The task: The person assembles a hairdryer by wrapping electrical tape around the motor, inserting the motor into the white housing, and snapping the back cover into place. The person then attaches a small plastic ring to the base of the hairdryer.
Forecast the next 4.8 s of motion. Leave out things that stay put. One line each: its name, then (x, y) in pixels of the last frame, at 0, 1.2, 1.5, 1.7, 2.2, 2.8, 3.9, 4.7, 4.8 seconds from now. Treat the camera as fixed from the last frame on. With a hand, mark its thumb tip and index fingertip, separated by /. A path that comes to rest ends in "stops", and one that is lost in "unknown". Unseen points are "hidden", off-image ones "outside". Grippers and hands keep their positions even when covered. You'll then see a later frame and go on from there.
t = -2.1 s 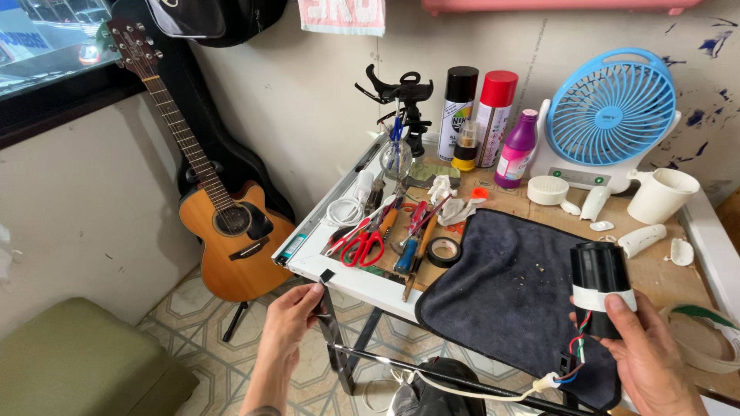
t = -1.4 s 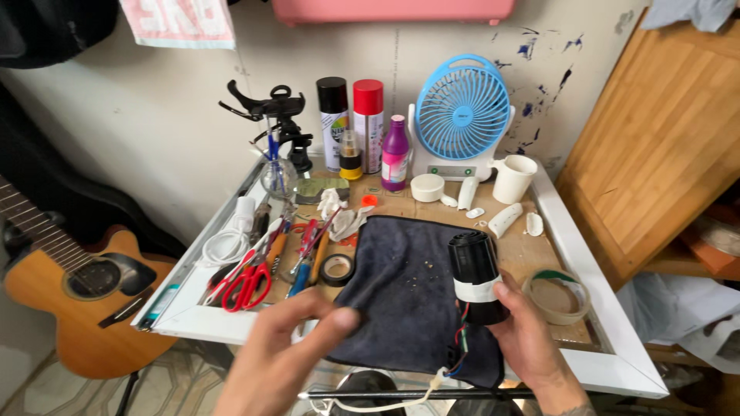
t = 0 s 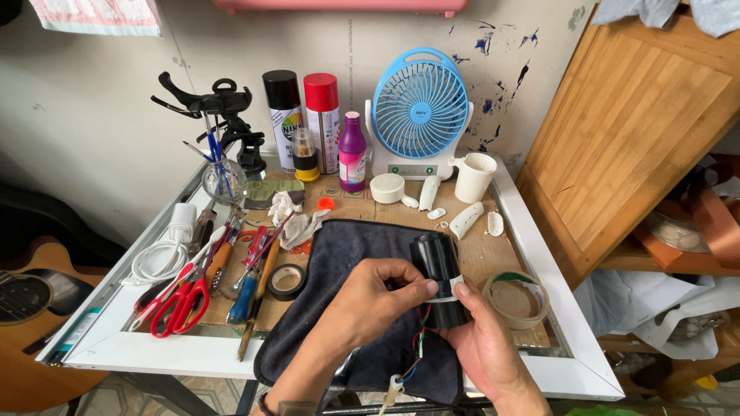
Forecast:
black hairdryer motor with wires and cord: (439, 278) (441, 281) (443, 282) (443, 282) (454, 280) (459, 282) (440, 288) (428, 285) (439, 279)
strip of black electrical tape: (441, 288) (442, 290) (442, 291) (436, 292) (440, 286) (449, 289) (448, 297) (429, 301) (436, 299)
left hand: (432, 289)/(425, 297) (433, 292)/(406, 302) (436, 293)/(413, 305) (424, 301)/(408, 290) (417, 286)/(402, 295) (427, 285)/(418, 299) (435, 305)/(426, 318) (421, 319)/(401, 300) (421, 323)/(413, 330)
right hand: (463, 285)/(439, 276) (457, 292)/(440, 276) (460, 291)/(440, 279) (461, 290)/(440, 284) (476, 287)/(449, 286) (489, 282)/(443, 290) (426, 324)/(467, 270) (428, 322)/(449, 264) (440, 316)/(459, 267)

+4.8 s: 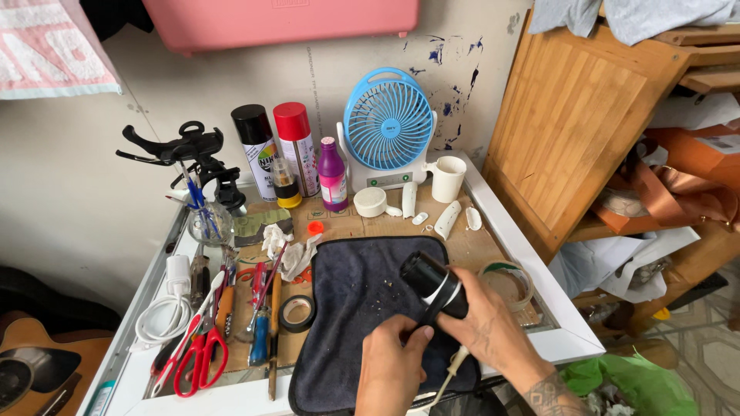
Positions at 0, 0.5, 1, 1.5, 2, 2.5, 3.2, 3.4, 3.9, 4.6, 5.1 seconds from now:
black hairdryer motor with wires and cord: (435, 285) (429, 288) (429, 287) (437, 281) (441, 276) (446, 283) (459, 276) (462, 277) (470, 284) (437, 280) (429, 274)
strip of black electrical tape: (436, 305) (427, 307) (425, 305) (427, 301) (442, 292) (443, 294) (460, 282) (466, 281) (482, 289) (445, 289) (423, 288)
left hand: (428, 329)/(421, 336) (414, 331)/(405, 344) (405, 322)/(401, 337) (400, 325)/(393, 335) (423, 318)/(415, 328) (416, 307)/(406, 325) (442, 293)/(429, 309) (449, 289)/(436, 300) (468, 299)/(458, 316) (442, 301)/(426, 300) (436, 321)/(414, 288)
right hand: (441, 318)/(450, 271) (430, 320)/(443, 275) (430, 317)/(443, 279) (431, 305)/(449, 282) (431, 296)/(454, 270) (452, 304)/(453, 290) (487, 273)/(463, 283) (493, 271)/(465, 281) (503, 272)/(460, 296) (438, 316)/(451, 256) (438, 309)/(448, 248)

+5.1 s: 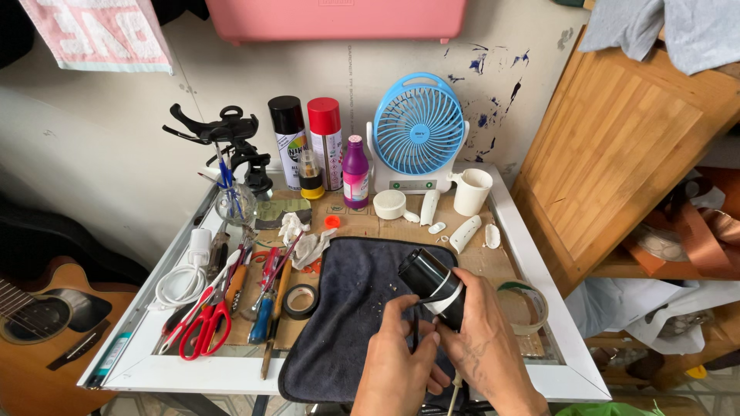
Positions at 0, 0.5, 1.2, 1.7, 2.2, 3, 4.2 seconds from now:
black hairdryer motor with wires and cord: (435, 288) (453, 283) (466, 277) (459, 283) (456, 281) (450, 294) (433, 287)
strip of black electrical tape: (425, 300) (438, 311) (442, 304) (433, 304) (441, 304) (444, 307) (437, 299)
left hand: (434, 337)/(417, 300) (409, 336)/(406, 331) (404, 323)/(395, 343) (394, 315)/(385, 338) (409, 321)/(402, 346) (414, 310)/(405, 328) (421, 304)/(416, 316)
right hand: (439, 325)/(458, 264) (443, 311)/(480, 267) (450, 304)/(495, 282) (461, 308)/(486, 290) (483, 294)/(480, 289) (492, 296)/(446, 294) (432, 317)/(456, 283)

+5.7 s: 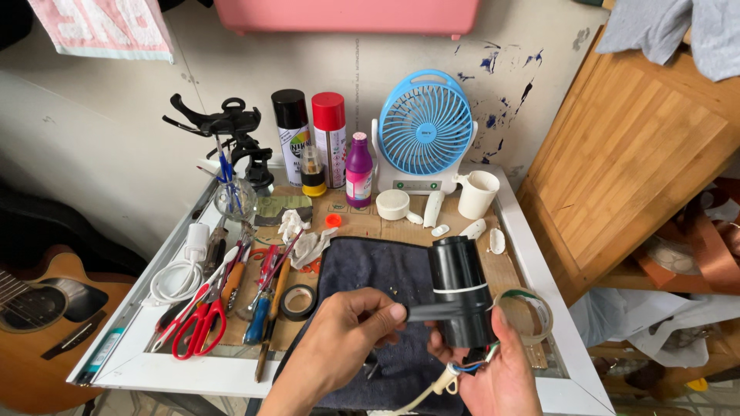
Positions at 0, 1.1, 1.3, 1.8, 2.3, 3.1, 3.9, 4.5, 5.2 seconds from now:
black hairdryer motor with wires and cord: (461, 291) (435, 283) (446, 285) (468, 277) (467, 274) (470, 282) (482, 292) (455, 286) (451, 280)
strip of black electrical tape: (443, 311) (445, 299) (456, 307) (451, 305) (447, 305) (454, 301) (477, 304) (465, 300) (455, 292)
left hand: (404, 308)/(398, 330) (428, 303)/(420, 309) (443, 309)/(434, 313) (420, 320)/(414, 330) (417, 314)/(405, 308) (420, 296)/(407, 307) (458, 305)/(439, 307) (448, 305)/(430, 311) (442, 289)/(420, 303)
right hand: (503, 306)/(452, 298) (429, 340)/(461, 289) (424, 325)/(460, 286) (446, 313)/(494, 282) (441, 312)/(472, 292) (479, 320)/(449, 302) (526, 338)/(461, 306) (494, 301)/(447, 298) (484, 285)/(445, 284)

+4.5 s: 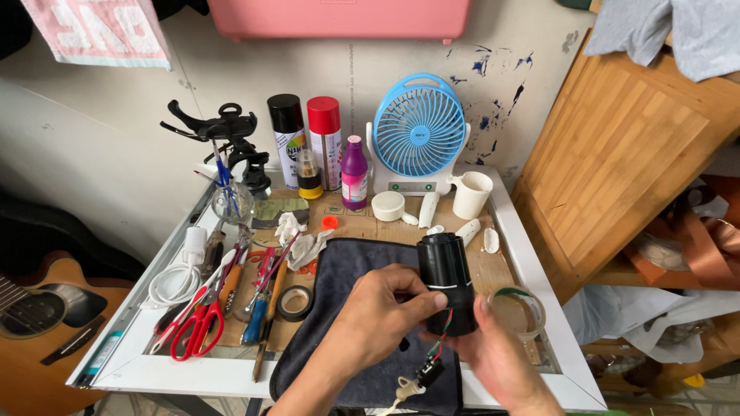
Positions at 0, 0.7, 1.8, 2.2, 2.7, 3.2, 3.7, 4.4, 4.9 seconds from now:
black hairdryer motor with wires and cord: (446, 284) (442, 279) (439, 285) (445, 288) (461, 288) (480, 296) (482, 295) (440, 293) (431, 291)
strip of black electrical tape: (454, 297) (445, 290) (443, 297) (442, 306) (440, 302) (455, 306) (469, 302) (442, 303) (434, 306)
left hand: (438, 302)/(421, 309) (431, 287)/(411, 301) (437, 301)/(412, 307) (428, 307)/(421, 311) (407, 302)/(393, 315) (416, 295)/(401, 308) (436, 292)/(425, 303) (425, 304)/(413, 310) (414, 313)/(414, 307)
right hand: (485, 298)/(439, 296) (475, 282)/(437, 283) (474, 294)/(439, 295) (464, 296)/(440, 295) (489, 287)/(452, 298) (523, 293)/(464, 290) (519, 285)/(448, 309) (490, 291)/(456, 297) (416, 330)/(450, 280)

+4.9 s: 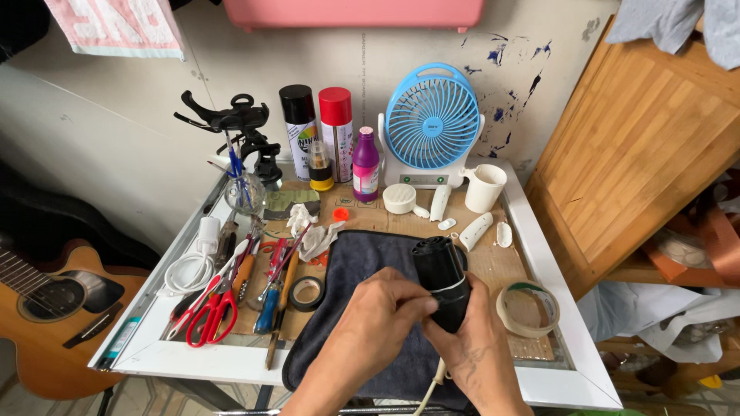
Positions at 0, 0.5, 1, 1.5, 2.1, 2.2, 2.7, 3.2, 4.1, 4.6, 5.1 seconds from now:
black hairdryer motor with wires and cord: (443, 283) (434, 283) (448, 277) (447, 282) (448, 279) (449, 279) (447, 282) (452, 286) (420, 282) (414, 284) (430, 277)
strip of black electrical tape: (446, 298) (431, 298) (438, 291) (436, 291) (438, 290) (440, 289) (440, 291) (449, 298) (428, 288) (414, 290) (432, 283)
left hand: (426, 305)/(426, 298) (408, 312)/(394, 312) (409, 296)/(405, 300) (411, 292)/(406, 294) (412, 290)/(406, 297) (413, 289)/(406, 295) (417, 289)/(407, 293) (429, 296)/(418, 305) (415, 284)/(410, 266) (422, 290)/(407, 266) (375, 304)/(367, 284)
right hand: (427, 322)/(462, 273) (421, 317)/(458, 265) (422, 304)/(467, 272) (429, 310)/(445, 288) (432, 308)/(447, 285) (436, 311)/(445, 286) (437, 321)/(438, 291) (442, 329)/(437, 286) (452, 302)/(427, 289) (439, 303)/(417, 288) (432, 286)/(437, 276)

